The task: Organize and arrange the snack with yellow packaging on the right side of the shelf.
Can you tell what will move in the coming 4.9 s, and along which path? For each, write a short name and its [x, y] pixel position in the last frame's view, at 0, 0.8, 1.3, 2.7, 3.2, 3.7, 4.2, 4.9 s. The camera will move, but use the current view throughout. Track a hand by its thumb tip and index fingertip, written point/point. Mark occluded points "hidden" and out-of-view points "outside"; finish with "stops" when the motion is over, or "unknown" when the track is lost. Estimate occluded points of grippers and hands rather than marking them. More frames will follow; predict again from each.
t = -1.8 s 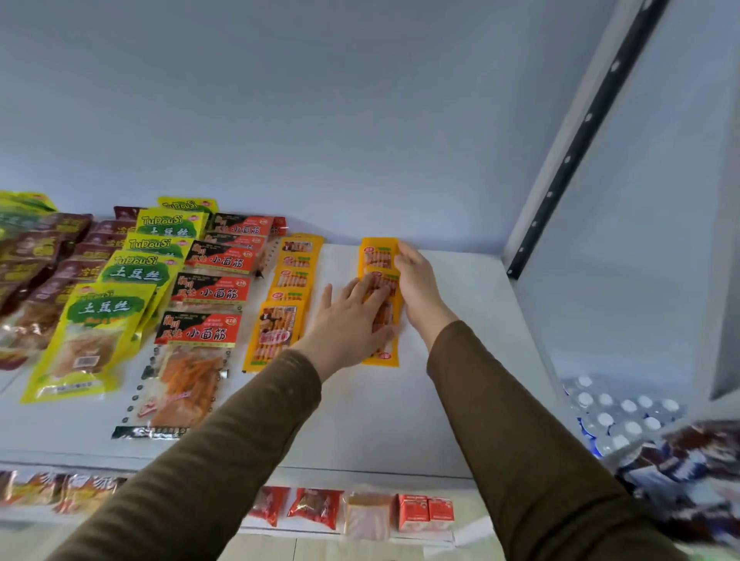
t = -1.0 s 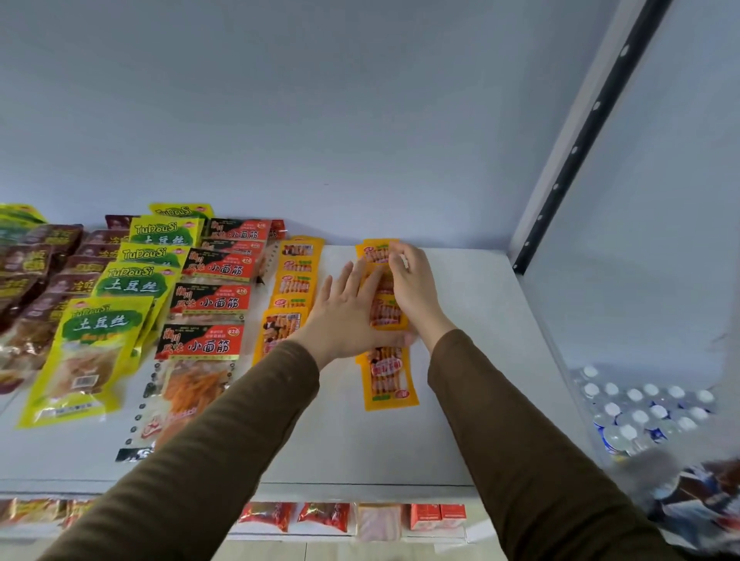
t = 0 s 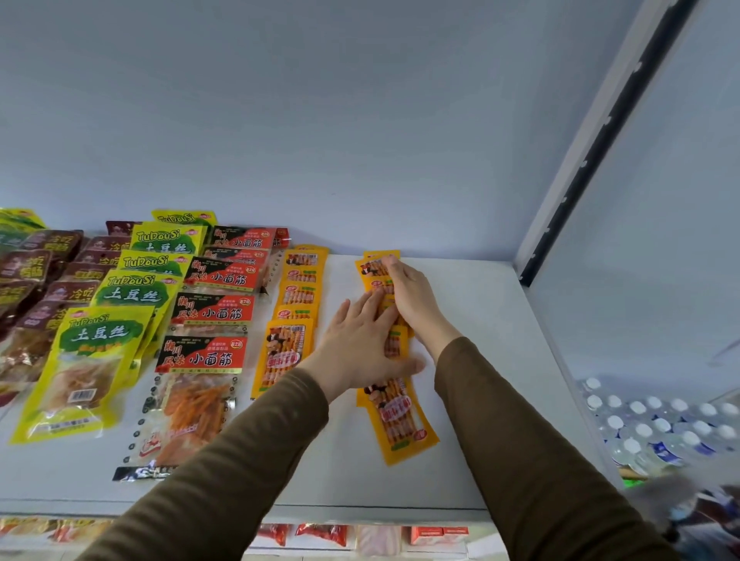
yellow snack packet: [398, 421] [367, 431] stops
bunch of yellow snack packets: [383, 312] [350, 310] [350, 314] [349, 310] [353, 309] [353, 314] stops
left hand: [425, 358]/[402, 293] [382, 311]/[361, 269] [374, 328]/[366, 283] [363, 333]/[348, 291] [369, 301]/[346, 270] [343, 285]/[334, 272] [343, 286]/[332, 274] [342, 331]/[326, 301]
right hand: [393, 254]/[377, 273] [384, 247]/[380, 247] [368, 250]/[354, 264] [363, 284]/[353, 281] [378, 275]/[374, 262] [381, 283]/[377, 266] [372, 286]/[381, 266] [376, 307]/[384, 289]

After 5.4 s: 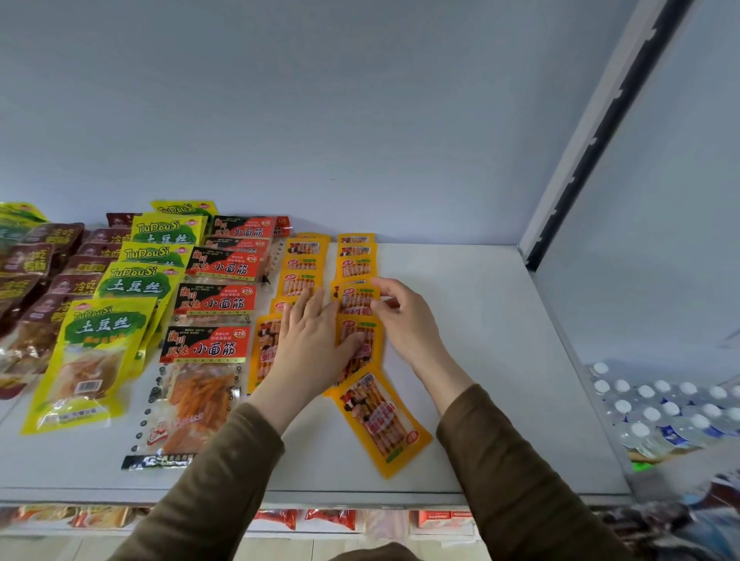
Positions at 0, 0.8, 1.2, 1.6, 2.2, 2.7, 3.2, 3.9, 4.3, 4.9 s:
yellow snack packet: [380, 419] [380, 419] [380, 419] [380, 419] [380, 419] [380, 419] [376, 428] [362, 376] [370, 372] [361, 373]
bunch of yellow snack packets: [356, 302] [357, 303] [355, 306] [356, 305] [357, 310] [345, 307] [345, 307] [345, 307] [345, 307] [343, 291]
left hand: [362, 324]/[338, 289] [368, 322]/[343, 282] [348, 350]/[325, 303] [356, 350]/[328, 318] [346, 311]/[330, 287] [359, 355]/[327, 302] [400, 443]/[359, 353] [378, 407]/[347, 334] [393, 371]/[375, 313] [307, 364]/[275, 331]
right hand: [374, 297]/[371, 276] [384, 301]/[369, 287] [375, 317]/[380, 310] [373, 323]/[381, 304] [380, 316]/[392, 283] [389, 345]/[393, 328] [376, 388]/[393, 378] [378, 351]/[391, 337] [382, 281]/[383, 271] [372, 288]/[373, 277]

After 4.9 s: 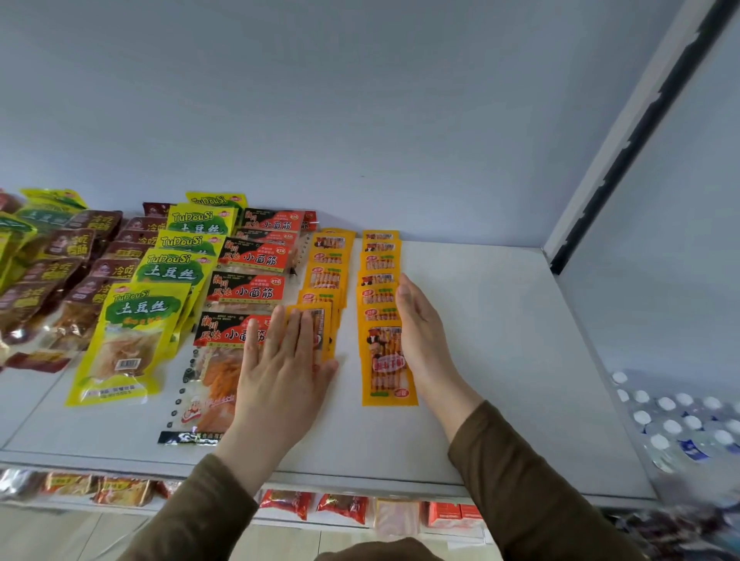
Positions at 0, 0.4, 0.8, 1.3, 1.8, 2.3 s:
left hand: [334, 354]/[302, 321] [336, 353]/[311, 318] [350, 334]/[342, 294] [382, 244]/[377, 238] [374, 283]/[359, 253] [394, 312]/[368, 281]
right hand: [400, 282]/[398, 273] [393, 283]/[394, 272] [401, 268]/[396, 263] [397, 234]/[395, 237] [427, 274]/[430, 260] [406, 301]/[409, 285]

